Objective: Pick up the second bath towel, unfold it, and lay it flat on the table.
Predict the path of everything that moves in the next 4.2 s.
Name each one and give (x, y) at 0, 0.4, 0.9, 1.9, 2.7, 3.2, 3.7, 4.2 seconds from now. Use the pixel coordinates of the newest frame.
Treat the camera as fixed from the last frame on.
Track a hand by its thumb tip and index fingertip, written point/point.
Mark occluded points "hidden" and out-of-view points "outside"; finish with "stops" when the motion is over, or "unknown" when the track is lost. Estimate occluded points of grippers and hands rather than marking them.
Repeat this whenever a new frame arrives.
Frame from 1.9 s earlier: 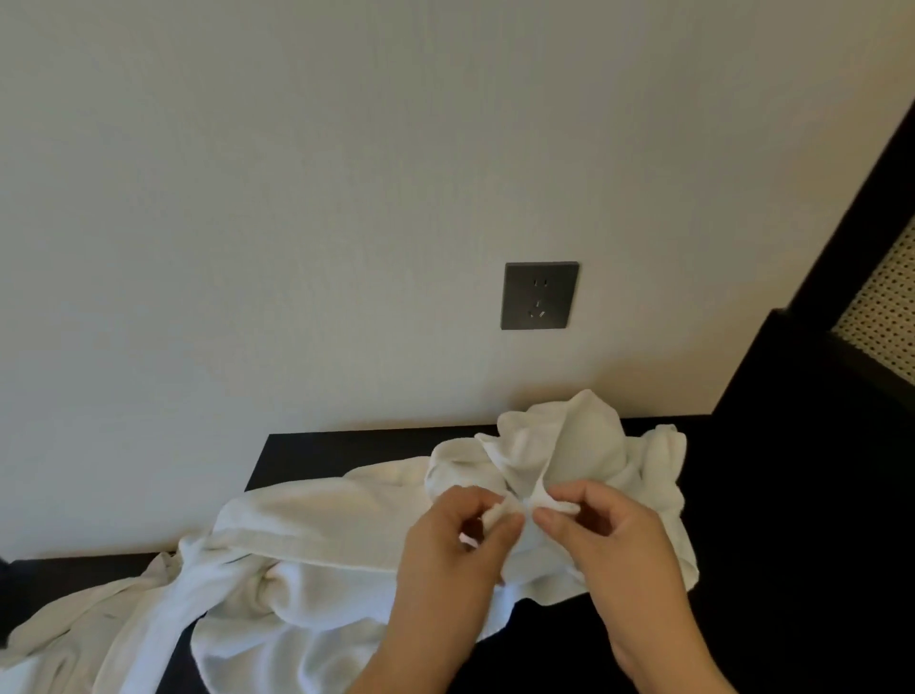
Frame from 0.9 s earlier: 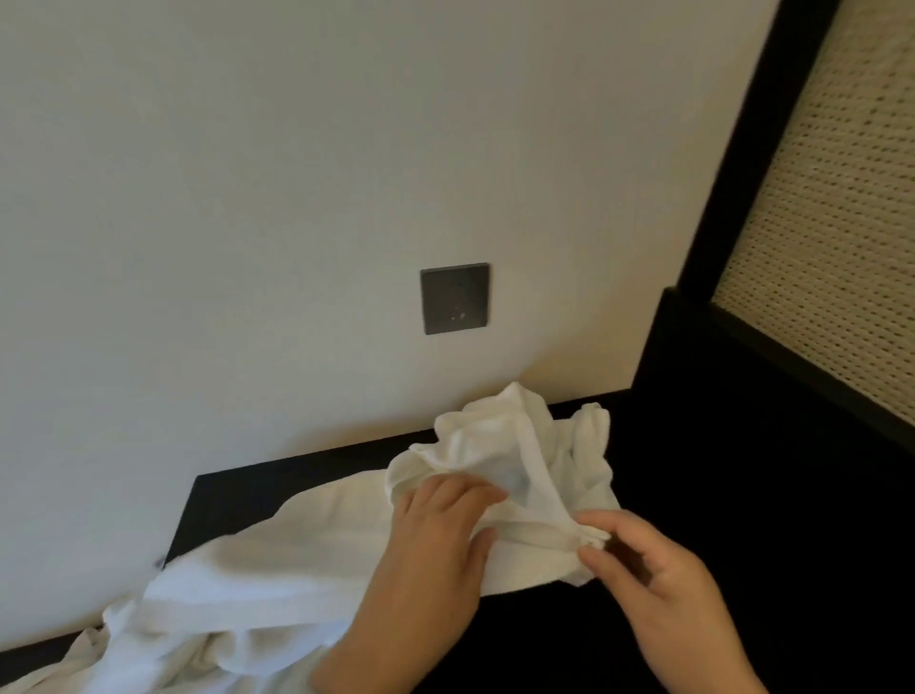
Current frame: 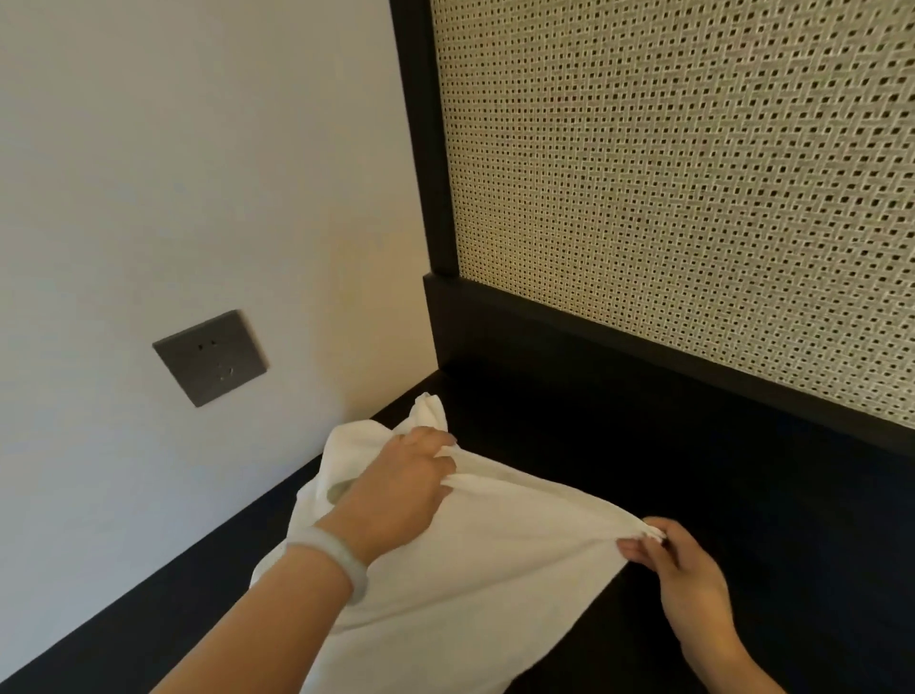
white bath towel: (443, 565) (446, 563) (388, 429) (272, 469) (308, 472) (330, 492) (241, 447) outside
left hand: (454, 479)/(460, 464) (457, 484)/(451, 476) (307, 363)/(283, 360) (185, 506)/(152, 576) (49, 562)/(96, 546) (122, 540)/(89, 617) outside unknown
right hand: (646, 537)/(632, 524) (650, 540)/(633, 525) (549, 298)/(548, 285) outside (376, 59)/(360, 50) (388, 80)/(373, 68) (361, 139)/(361, 118) outside

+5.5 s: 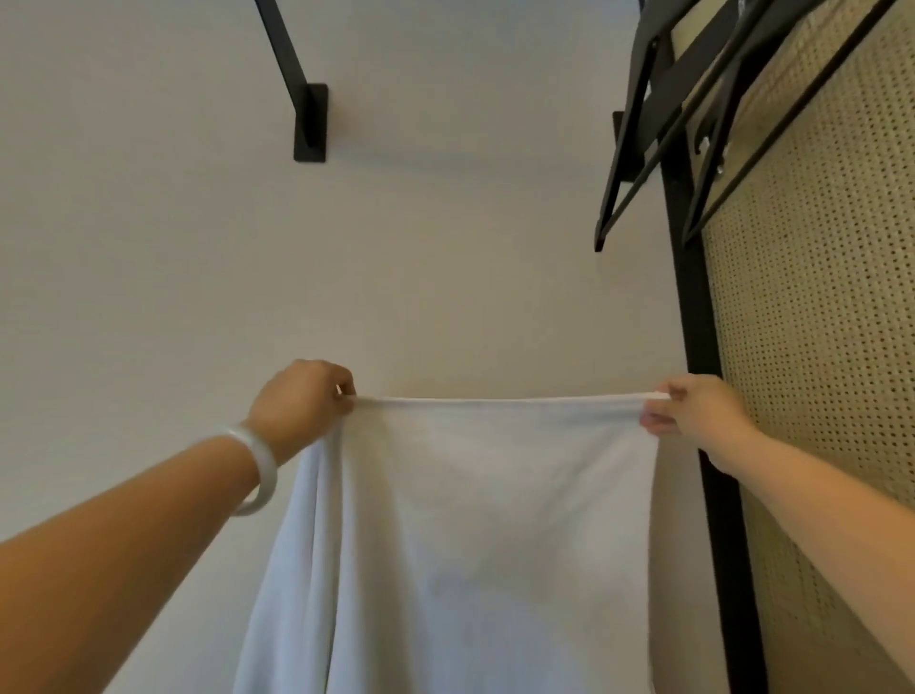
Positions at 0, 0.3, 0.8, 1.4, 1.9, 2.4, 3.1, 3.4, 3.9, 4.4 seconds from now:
white bath towel: (472, 551) outside outside outside outside outside outside outside outside outside
left hand: (343, 398)/(349, 401) outside unknown
right hand: (648, 403)/(650, 394) outside outside unknown

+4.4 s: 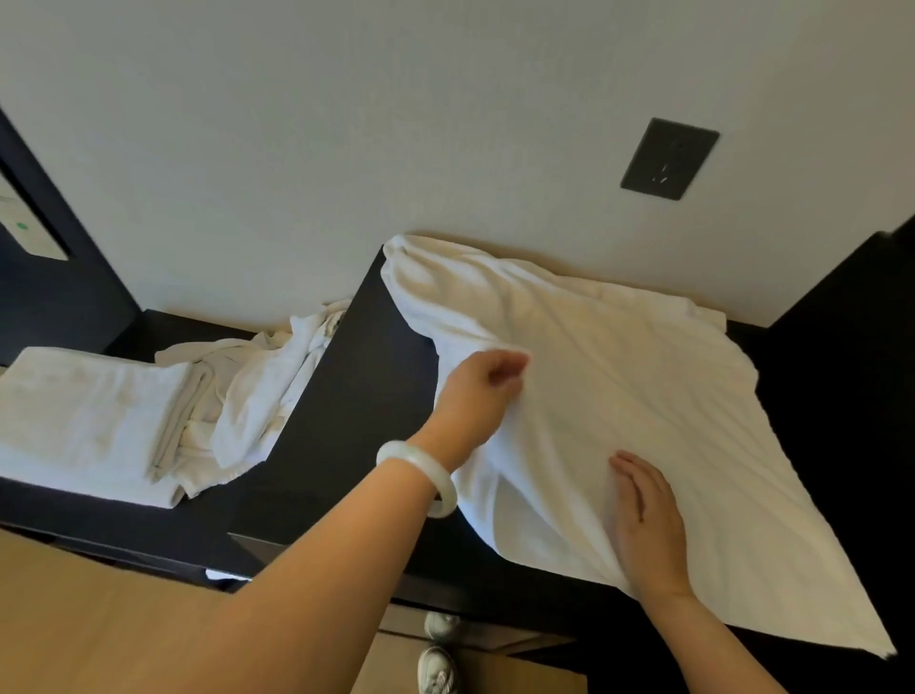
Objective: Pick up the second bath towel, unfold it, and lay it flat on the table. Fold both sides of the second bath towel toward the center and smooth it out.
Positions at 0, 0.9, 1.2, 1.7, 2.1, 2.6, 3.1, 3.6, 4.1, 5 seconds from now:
white bath towel: (622, 422) (598, 423) (579, 427) (565, 433) (548, 431) (552, 436) (547, 439) (540, 434) (539, 435) (549, 435)
left hand: (510, 380)/(524, 359) (348, 438)/(352, 442) (415, 453)/(397, 414) (275, 501)/(274, 485) (265, 428)/(260, 429) (313, 456)/(334, 428) (212, 460)/(230, 463) (177, 499)/(214, 459) (208, 502)/(219, 482) (431, 551)/(440, 522)
right hand: (626, 477)/(610, 459) (599, 484)/(593, 457) (598, 488)/(594, 460) (598, 489)/(596, 459) (595, 491)/(597, 461) (597, 491)/(599, 462) (598, 489)/(598, 461) (595, 487)/(596, 462) (435, 587)/(450, 557) (518, 564)/(522, 560)

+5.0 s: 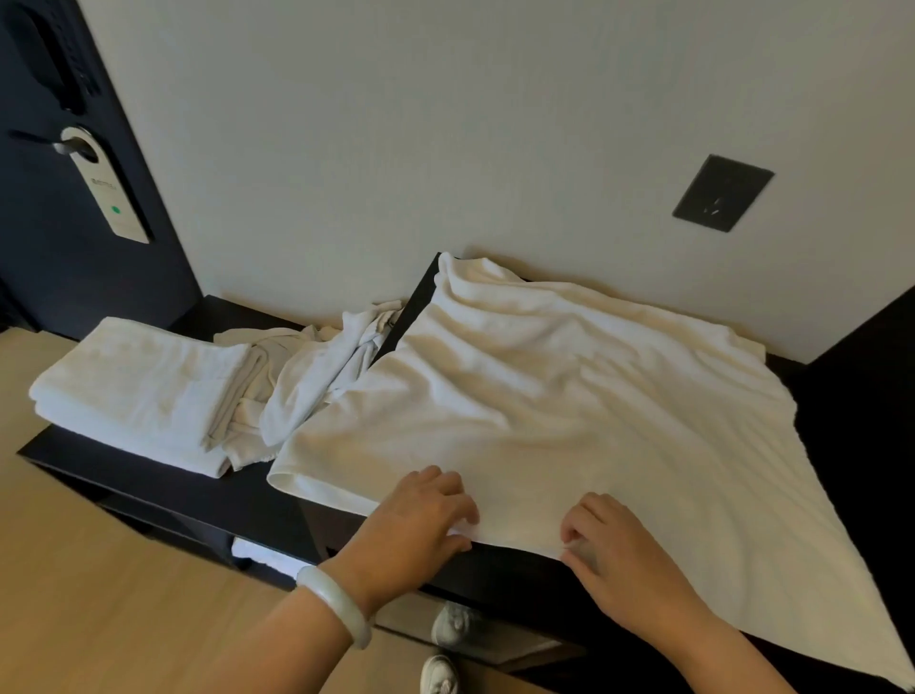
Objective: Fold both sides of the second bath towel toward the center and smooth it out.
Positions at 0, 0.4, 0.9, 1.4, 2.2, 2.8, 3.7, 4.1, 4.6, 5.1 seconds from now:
white bath towel: (593, 436) (594, 441) (589, 446) (590, 438) (592, 439) (581, 434) (579, 441) (579, 441) (580, 466) (569, 462)
left hand: (482, 527)/(490, 503) (431, 548)/(460, 531) (374, 408)/(374, 396) (363, 346)/(360, 385) (393, 407)/(388, 402) (342, 363)/(332, 386) (316, 397)/(296, 397) (471, 428)/(464, 394) (474, 460)/(467, 414) (452, 423)/(445, 377)
right hand: (558, 553)/(564, 549) (584, 569)/(585, 574) (565, 517)/(586, 541) (568, 468)/(564, 433) (568, 471)/(565, 433) (565, 471)/(562, 435) (561, 470)/(560, 432) (662, 474)/(663, 444) (718, 550)/(741, 511) (581, 454)/(592, 415)

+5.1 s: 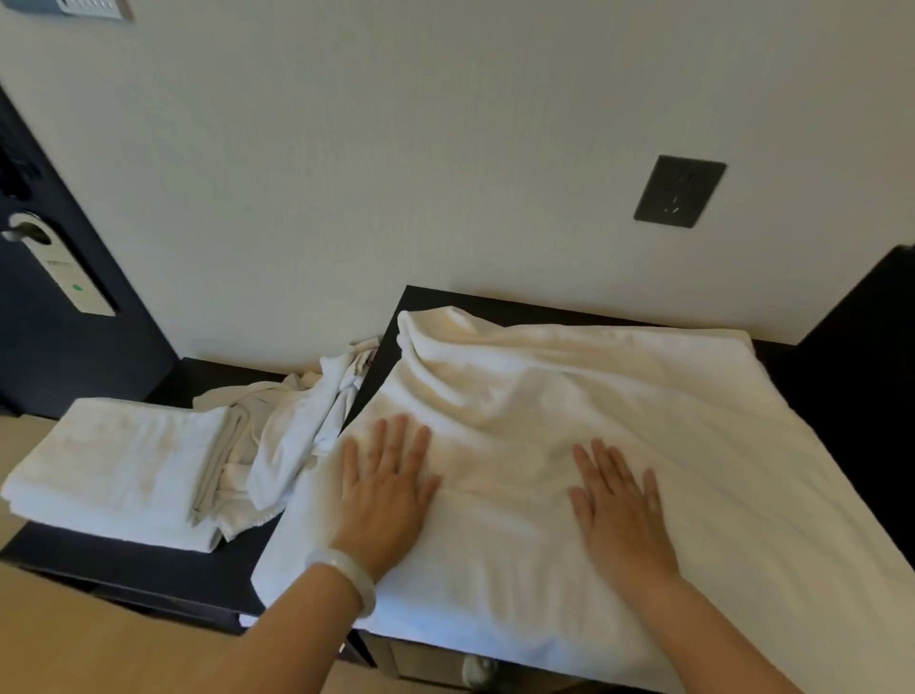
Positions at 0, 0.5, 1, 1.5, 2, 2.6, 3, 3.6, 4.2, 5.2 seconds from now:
white bath towel: (565, 494) (558, 454) (549, 406) (507, 383) (568, 392) (536, 382) (523, 373) (502, 391) (505, 399) (507, 417)
left hand: (436, 470)/(424, 421) (431, 488)/(418, 448) (379, 403)/(374, 385) (412, 345)/(430, 329) (474, 351)/(465, 360) (426, 295)/(436, 290) (392, 251)/(374, 245) (370, 367)/(377, 362) (367, 309)/(359, 323) (317, 376)/(319, 401)
right hand: (578, 481)/(583, 436) (580, 477)/(597, 488) (551, 387)/(552, 395) (465, 299)/(464, 295) (554, 387)/(541, 393) (525, 355)/(501, 356) (546, 281)/(542, 260) (536, 343)/(541, 350) (551, 339)/(555, 346) (595, 408)/(595, 378)

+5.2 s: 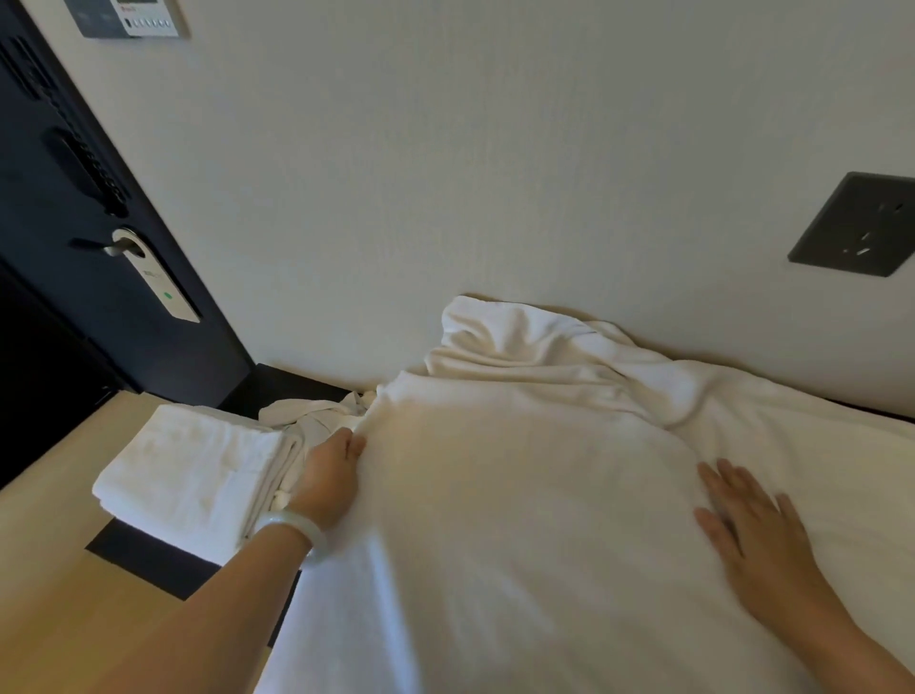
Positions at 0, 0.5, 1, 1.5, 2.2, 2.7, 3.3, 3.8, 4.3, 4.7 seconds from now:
white bath towel: (579, 515) (652, 540) (659, 565) (636, 530) (593, 451) (568, 448) (572, 469) (591, 424) (595, 458) (601, 481)
left hand: (359, 433)/(361, 458) (548, 512)/(525, 488) (554, 559)/(554, 500) (564, 591)/(546, 556) (473, 346)/(454, 347) (448, 300)/(460, 295) (465, 346)/(456, 319) (447, 254)/(457, 264) (468, 339)/(457, 290) (407, 424)/(417, 457)
right hand: (703, 516)/(705, 470) (810, 579)/(829, 555) outside (661, 531)/(669, 474) (637, 425)/(647, 405) (626, 404)/(629, 383) (636, 418)/(655, 427) (716, 319)/(720, 313) (651, 395)/(650, 356) (582, 414)/(590, 374)

